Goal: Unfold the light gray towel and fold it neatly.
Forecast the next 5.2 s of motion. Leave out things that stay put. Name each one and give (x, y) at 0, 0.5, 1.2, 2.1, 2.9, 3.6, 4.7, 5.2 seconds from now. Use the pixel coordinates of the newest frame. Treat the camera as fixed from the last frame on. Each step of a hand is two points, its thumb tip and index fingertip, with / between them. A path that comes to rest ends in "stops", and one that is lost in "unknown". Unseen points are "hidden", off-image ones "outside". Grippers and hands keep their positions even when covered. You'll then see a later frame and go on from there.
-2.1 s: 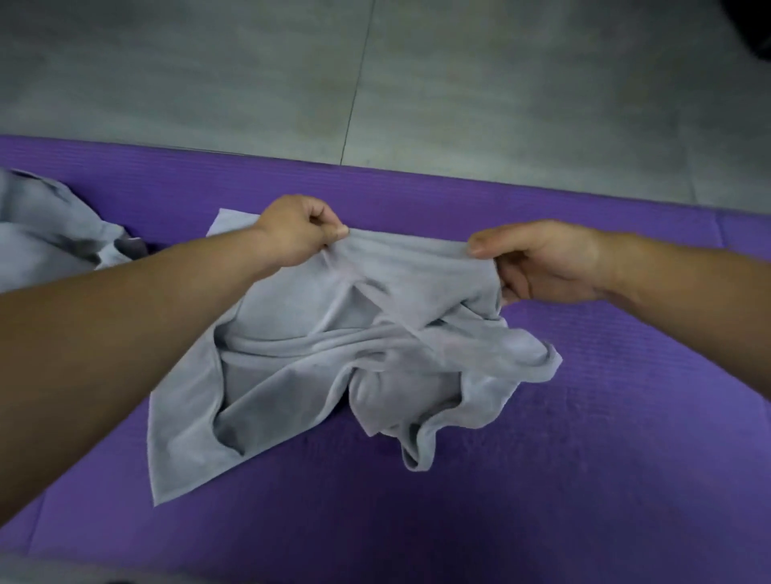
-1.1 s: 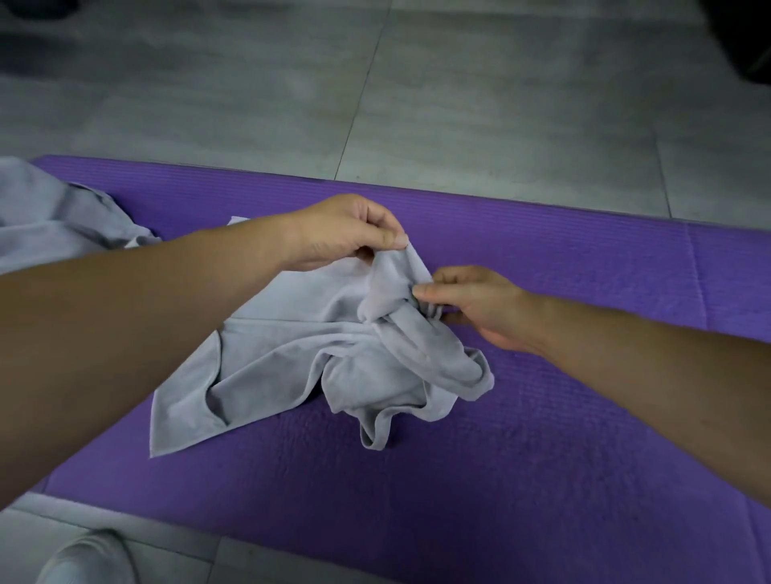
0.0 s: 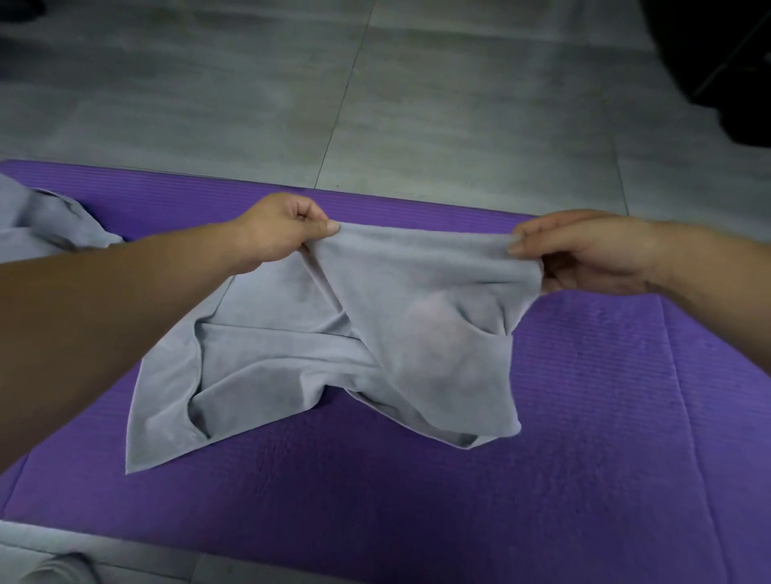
light gray towel: (355, 331) (412, 346) (521, 370) (562, 376) (503, 332) (507, 335) (505, 347) (511, 388)
left hand: (340, 230)/(328, 236) (519, 256)/(515, 259) (586, 308)/(596, 290) (652, 293)/(652, 298) (621, 383)/(596, 355) (626, 378)/(598, 344) (618, 392)/(593, 343) (558, 298)/(544, 268)
right hand: (504, 258)/(510, 266) (572, 268)/(550, 274) (758, 321)/(726, 337) outside (682, 378)/(670, 387) outside outside (728, 321)/(724, 318)

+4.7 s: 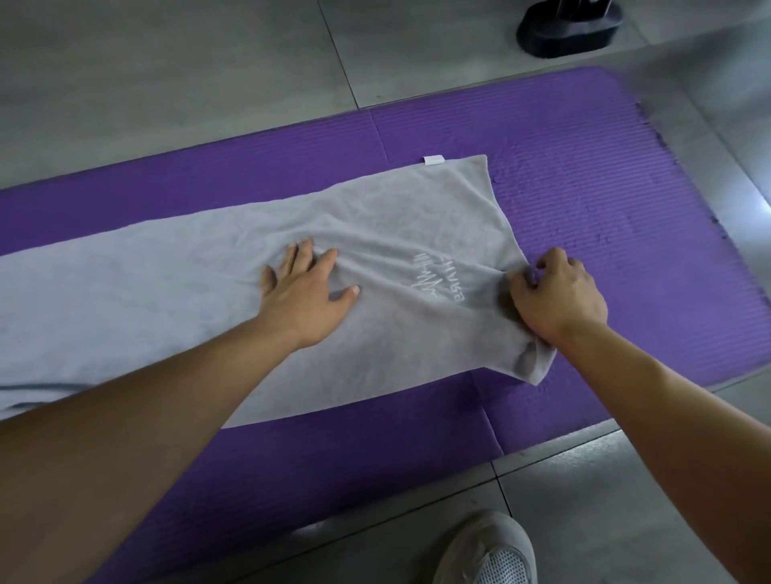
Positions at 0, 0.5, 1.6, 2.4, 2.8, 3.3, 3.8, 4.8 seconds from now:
light gray towel: (223, 289) (276, 323) (254, 297) (144, 304) (117, 314) (114, 331) (135, 320) (258, 286)
left hand: (355, 283)/(332, 245) (287, 213)/(269, 187) (159, 262)/(166, 251) outside outside outside (99, 450)/(126, 448) (357, 374)/(351, 345)
right hand: (518, 269)/(540, 273) (444, 172)/(445, 170) (337, 218)/(335, 214) (132, 433)/(135, 402) (119, 424)/(118, 405) (96, 458)/(129, 448) (344, 386)/(335, 380) (501, 311)/(525, 301)

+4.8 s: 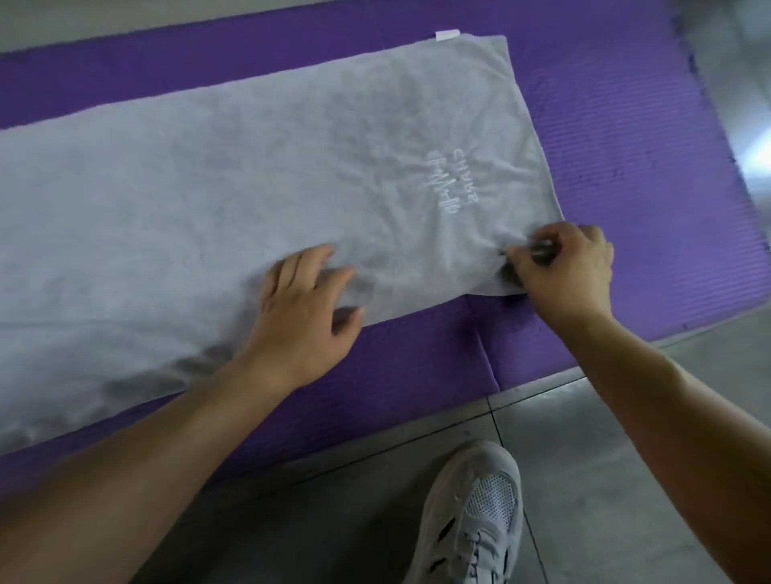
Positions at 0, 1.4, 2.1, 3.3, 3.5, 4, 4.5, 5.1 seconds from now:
light gray towel: (241, 211) (163, 211) (23, 323) (12, 280) (140, 229) (307, 216) (312, 233) (365, 228)
left hand: (356, 310)/(349, 281) (286, 257)/(268, 207) outside outside outside (464, 293)/(451, 308) (550, 282)/(532, 295) (181, 340)/(139, 339)
right hand: (510, 248)/(536, 238) (387, 247)/(386, 245) outside outside outside outside (471, 58)/(456, 40) (198, 125)/(195, 117)

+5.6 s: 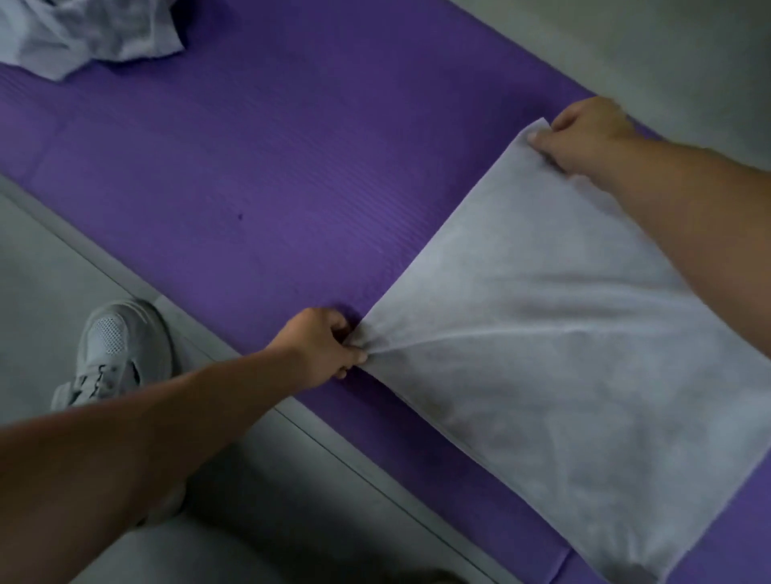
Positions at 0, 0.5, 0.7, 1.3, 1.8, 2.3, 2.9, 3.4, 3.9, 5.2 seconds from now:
light gray towel: (560, 355) (470, 252) (432, 217) (376, 178) (431, 207) (438, 214) (444, 227) (449, 233) (450, 238) (483, 241)
left hand: (362, 359)/(351, 353) (254, 246)/(232, 261) (209, 197)/(199, 226) (134, 198)/(153, 202) (408, 337)/(400, 338) (422, 386)/(415, 381) (379, 297)/(352, 236) (339, 257)/(327, 225) (311, 240)/(310, 245) (432, 337)/(432, 287)
right hand: (527, 134)/(544, 149) outside outside outside (593, 83)/(600, 69) (601, 144)/(577, 137) (446, 206)/(463, 159) (415, 123)/(413, 89) (431, 97)/(440, 96) (527, 176)/(554, 149)

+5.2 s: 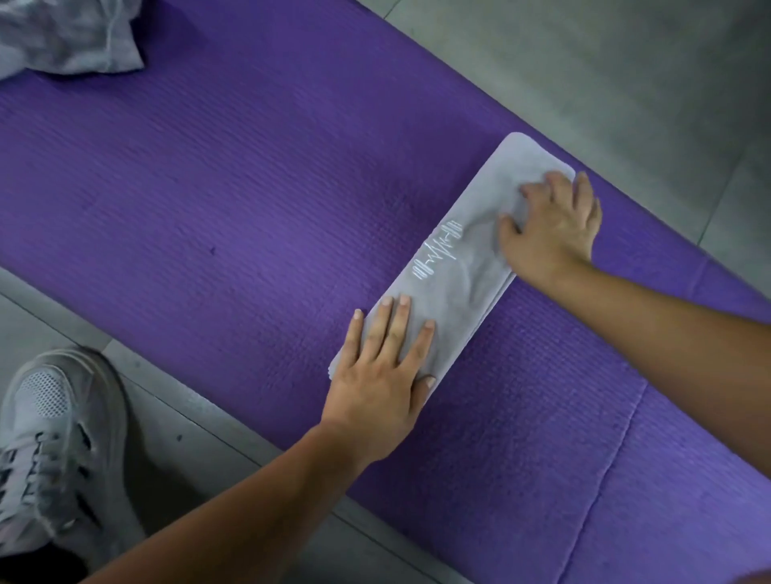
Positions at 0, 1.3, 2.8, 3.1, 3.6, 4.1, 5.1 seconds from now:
light gray towel: (458, 271) (460, 285) (574, 288) (495, 280) (497, 267) (496, 269) (638, 170)
left hand: (425, 373)/(422, 321) (445, 255)/(431, 246) (574, 245)/(548, 213) (519, 190)/(471, 196) (496, 257)/(464, 234) (494, 292)/(482, 226) (579, 146)/(615, 74)
right hand: (506, 215)/(526, 191) (494, 287)/(519, 269) (612, 284)/(615, 248) (558, 222)/(548, 228) (520, 235)/(572, 203) (504, 264)/(512, 221) outside/(692, 163)

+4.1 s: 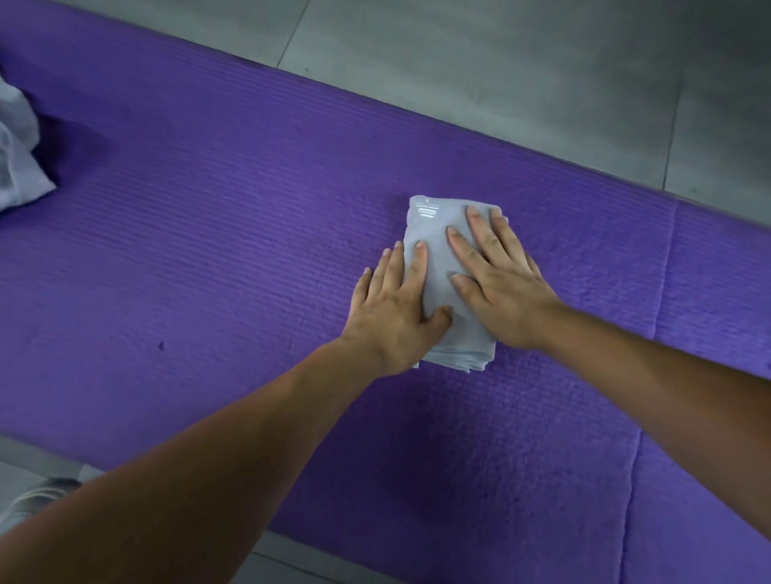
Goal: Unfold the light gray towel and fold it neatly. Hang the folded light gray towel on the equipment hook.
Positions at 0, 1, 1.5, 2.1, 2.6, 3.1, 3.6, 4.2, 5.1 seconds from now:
light gray towel: (448, 283) (457, 200) hidden hidden hidden hidden hidden hidden hidden
left hand: (451, 308)/(422, 243) (379, 195)/(403, 100) unknown
right hand: (454, 276)/(451, 228) (554, 95)/(554, 152) unknown

